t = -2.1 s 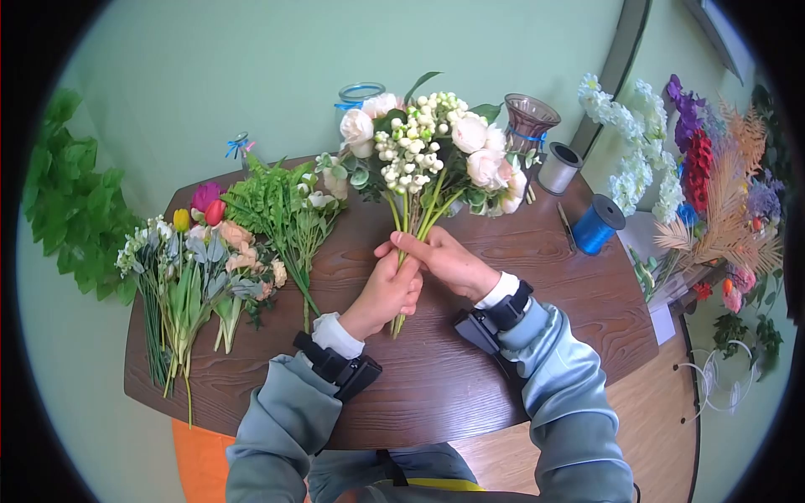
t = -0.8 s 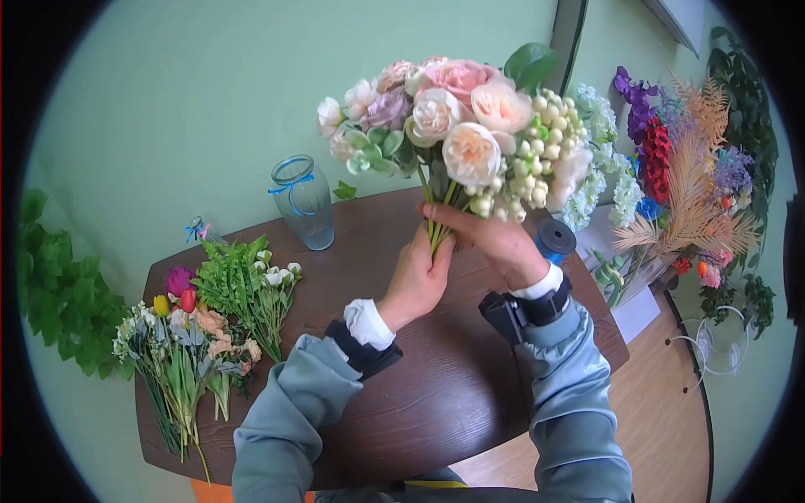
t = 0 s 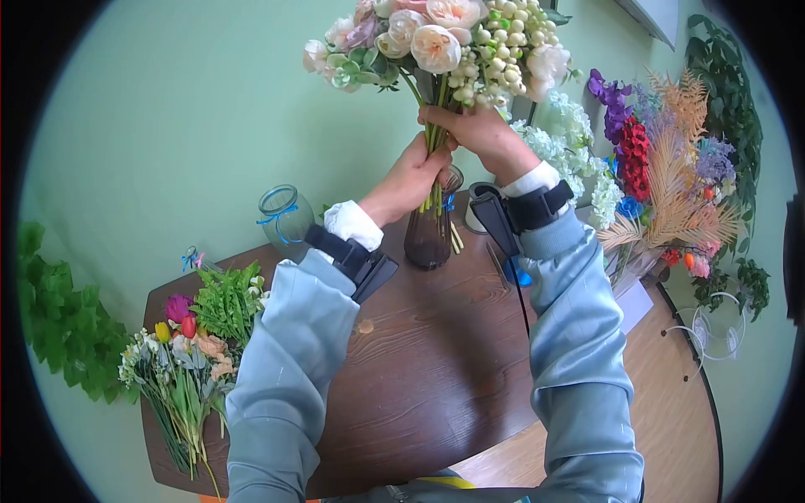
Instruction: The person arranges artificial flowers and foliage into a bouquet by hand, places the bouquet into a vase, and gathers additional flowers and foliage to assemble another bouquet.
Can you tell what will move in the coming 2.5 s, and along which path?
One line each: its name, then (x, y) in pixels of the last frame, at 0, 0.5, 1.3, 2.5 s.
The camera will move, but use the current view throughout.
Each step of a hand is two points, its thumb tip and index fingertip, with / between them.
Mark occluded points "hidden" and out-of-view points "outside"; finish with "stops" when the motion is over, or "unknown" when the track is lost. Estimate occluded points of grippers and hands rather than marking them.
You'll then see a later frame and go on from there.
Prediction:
pink and white flower bouquet: (440, 53) (447, 45) (431, 118) (431, 158)
left hand: (452, 148)/(450, 155) (455, 126)/(452, 128) (435, 178)/(430, 158) (433, 204)/(433, 181)
right hand: (426, 114)/(426, 116) (429, 94)/(435, 94) (431, 169)/(427, 155) (463, 182)/(454, 170)

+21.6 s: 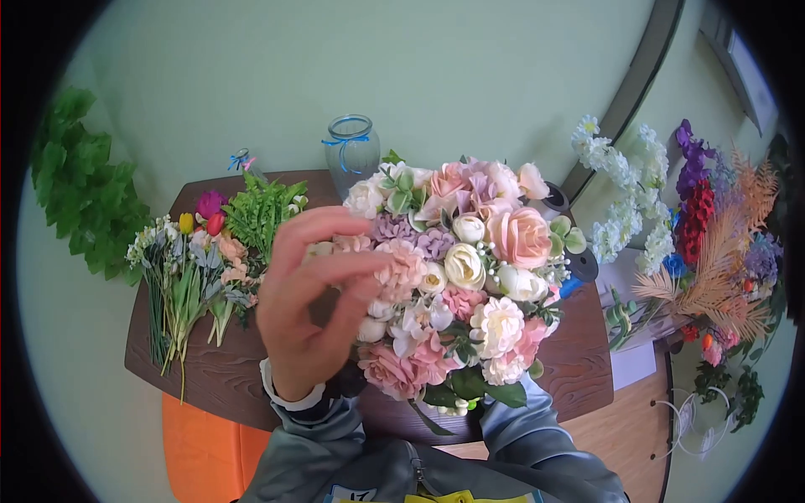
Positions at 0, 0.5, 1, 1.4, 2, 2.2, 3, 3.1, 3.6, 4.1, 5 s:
pink and white flower bouquet: hidden hidden (488, 188) (490, 165) (498, 145) (497, 140) (502, 132) (501, 130) (508, 128) (510, 125) (507, 122)
dark purple glass vase: hidden hidden (450, 262) (458, 235) (464, 213) (465, 203) (475, 189) (475, 191) (482, 187) (488, 190) (479, 190)
left hand: (369, 277)/(374, 258) (358, 224)/(354, 200) (455, 274)/(440, 239) (461, 246)/(446, 216) (468, 225)/(452, 191) (470, 220)/(449, 189) (474, 217)/(453, 179) (473, 216)/(452, 178) (476, 219)/(458, 181) (481, 225)/(460, 183) (437, 259)/(434, 240)

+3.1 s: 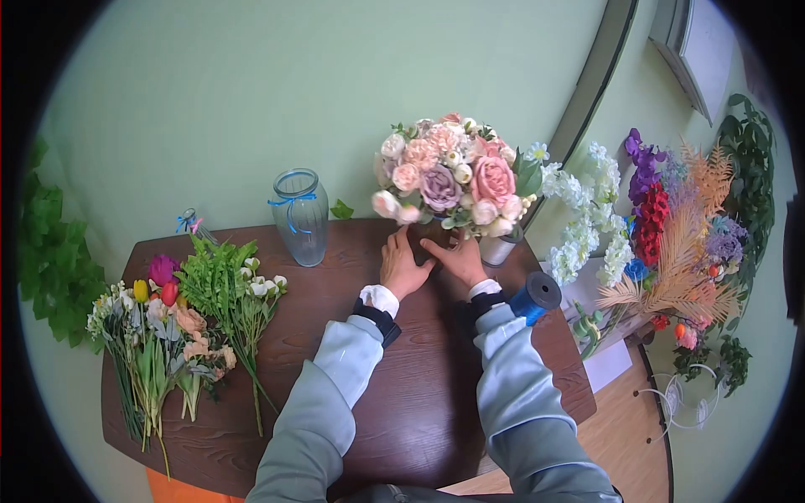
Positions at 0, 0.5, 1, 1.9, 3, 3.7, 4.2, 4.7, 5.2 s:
green fern bunch: (221, 287) (221, 287) (221, 287) (221, 287) (221, 287) (226, 286) (236, 243) (231, 229) (235, 241)
left hand: (430, 262)/(404, 225) (433, 263)/(410, 227) (439, 269)/(413, 228) (398, 310)/(393, 290) (248, 352)/(251, 344) (242, 335)/(244, 330) (238, 334)/(243, 332) (232, 332)/(249, 325) (250, 341)/(260, 344)
right hand: (426, 243)/(445, 222) (433, 241)/(461, 215) (441, 238)/(452, 216) (398, 302)/(399, 291) (261, 377)/(256, 370) (255, 370)/(253, 360) (251, 366)/(252, 355) stops

